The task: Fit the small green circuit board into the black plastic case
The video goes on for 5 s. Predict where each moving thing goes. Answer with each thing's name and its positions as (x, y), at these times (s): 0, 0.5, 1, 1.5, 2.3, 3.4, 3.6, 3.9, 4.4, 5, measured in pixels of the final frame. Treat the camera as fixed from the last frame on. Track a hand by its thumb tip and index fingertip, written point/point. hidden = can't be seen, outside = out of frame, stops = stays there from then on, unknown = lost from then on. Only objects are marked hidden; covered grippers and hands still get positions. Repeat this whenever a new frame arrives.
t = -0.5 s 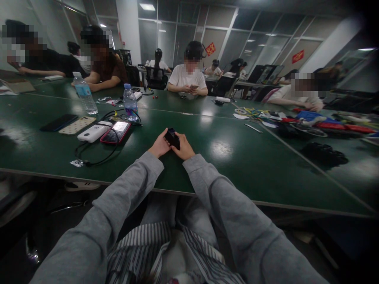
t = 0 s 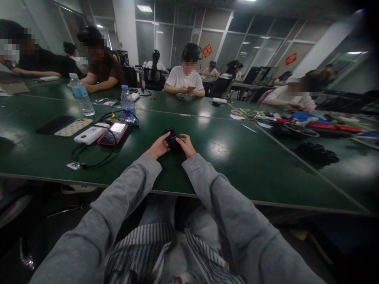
left hand: (170, 133)/(172, 135) (170, 133)/(172, 136) (172, 132)/(172, 136) (176, 138)/(172, 134) (176, 140)/(172, 134) (176, 139)/(172, 134) (176, 139)/(173, 134) (176, 139)/(172, 133) (169, 129)/(173, 136) (161, 131)/(170, 136)

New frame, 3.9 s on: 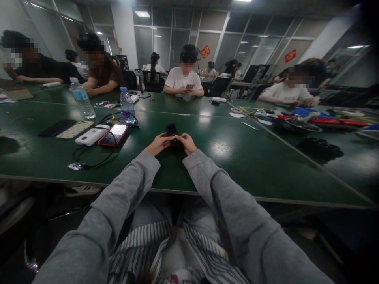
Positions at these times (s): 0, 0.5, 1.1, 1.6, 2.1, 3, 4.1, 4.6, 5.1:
black plastic case: (174, 135) (173, 137) (169, 138) (179, 128) (184, 134) stops
left hand: (174, 138)/(171, 132) (168, 128)/(172, 134) (160, 130)/(168, 135) (158, 132)/(169, 135) (160, 132)/(169, 134) (163, 135)/(170, 133) (165, 133)/(171, 134) stops

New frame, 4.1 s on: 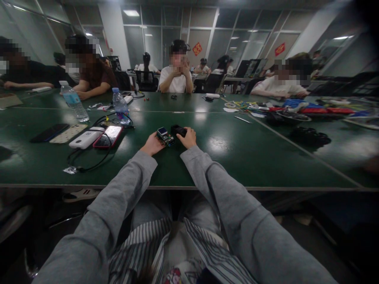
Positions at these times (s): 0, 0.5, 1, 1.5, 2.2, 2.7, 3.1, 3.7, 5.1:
black plastic case: (178, 132) (178, 132) (178, 133) (176, 130) (165, 134) (165, 133) (163, 136) (167, 137) (170, 134)
left hand: (160, 131)/(167, 132) (160, 131)/(168, 132) (161, 131)/(167, 132) (158, 132)/(164, 132) (152, 128)/(163, 132) (151, 127)/(161, 132) (153, 127)/(162, 131) (162, 129)/(165, 131) (170, 135)/(168, 131)
right hand: (178, 135)/(184, 129) (179, 135)/(184, 129) (177, 136)/(183, 130) (176, 133)/(182, 128) (165, 140)/(169, 131) (165, 139)/(169, 130) (164, 144)/(167, 131) (168, 132)/(171, 132) (171, 133)/(176, 131)

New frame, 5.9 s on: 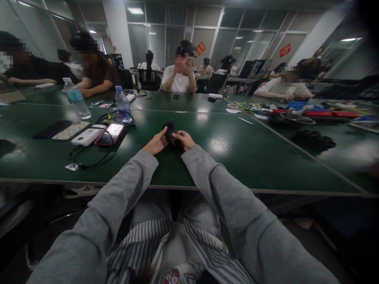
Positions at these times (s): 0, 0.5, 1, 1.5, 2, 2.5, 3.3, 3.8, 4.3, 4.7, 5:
black plastic case: (172, 135) (169, 137) (168, 137) (172, 128) (185, 128) (183, 131) stops
left hand: (168, 128)/(170, 131) (163, 125)/(170, 132) (162, 126)/(169, 131) (159, 124)/(168, 131) (160, 124)/(169, 130) (159, 125)/(169, 131) (159, 130)/(169, 131) (160, 131)/(168, 131) (158, 132)/(167, 130) stops
right hand: (172, 134)/(178, 133) (168, 137)/(173, 135) (166, 138)/(171, 132) (172, 134)/(176, 121) (183, 132)/(188, 123) (181, 135)/(186, 127) stops

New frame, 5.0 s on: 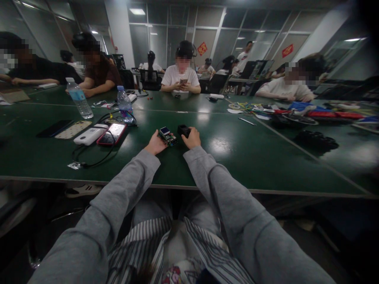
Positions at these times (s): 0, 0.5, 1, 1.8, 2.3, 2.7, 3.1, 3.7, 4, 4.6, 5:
black plastic case: (184, 132) (182, 127) (172, 130) (167, 136) (168, 137) (170, 136) (170, 137) (174, 132) stops
left hand: (158, 130)/(169, 131) (158, 129)/(169, 131) (157, 129)/(169, 132) (157, 128)/(170, 131) (165, 128)/(168, 132) (166, 127)/(170, 130) (167, 126)/(172, 130) (174, 134)/(172, 130) stops
right hand: (183, 135)/(188, 129) (182, 130)/(187, 124) (172, 133)/(176, 126) (165, 142)/(170, 131) (168, 136)/(171, 131) (169, 135)/(173, 133) (169, 136)/(172, 133) (175, 130)/(179, 129) (175, 131)/(179, 130) (176, 131)/(181, 132) (176, 131)/(183, 134)

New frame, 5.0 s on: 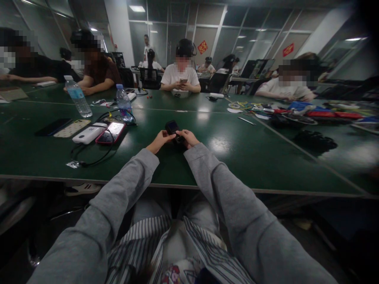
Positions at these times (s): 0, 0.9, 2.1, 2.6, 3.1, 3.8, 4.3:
black plastic case: (175, 133) (171, 136) (171, 130) (186, 128) (185, 131) stops
left hand: (175, 135)/(171, 133) (162, 124)/(171, 130) (158, 126)/(170, 131) (160, 130)/(170, 132) stops
right hand: (175, 130)/(182, 134) (171, 135)/(179, 135) (173, 132)/(176, 123) (186, 132)/(190, 125) stops

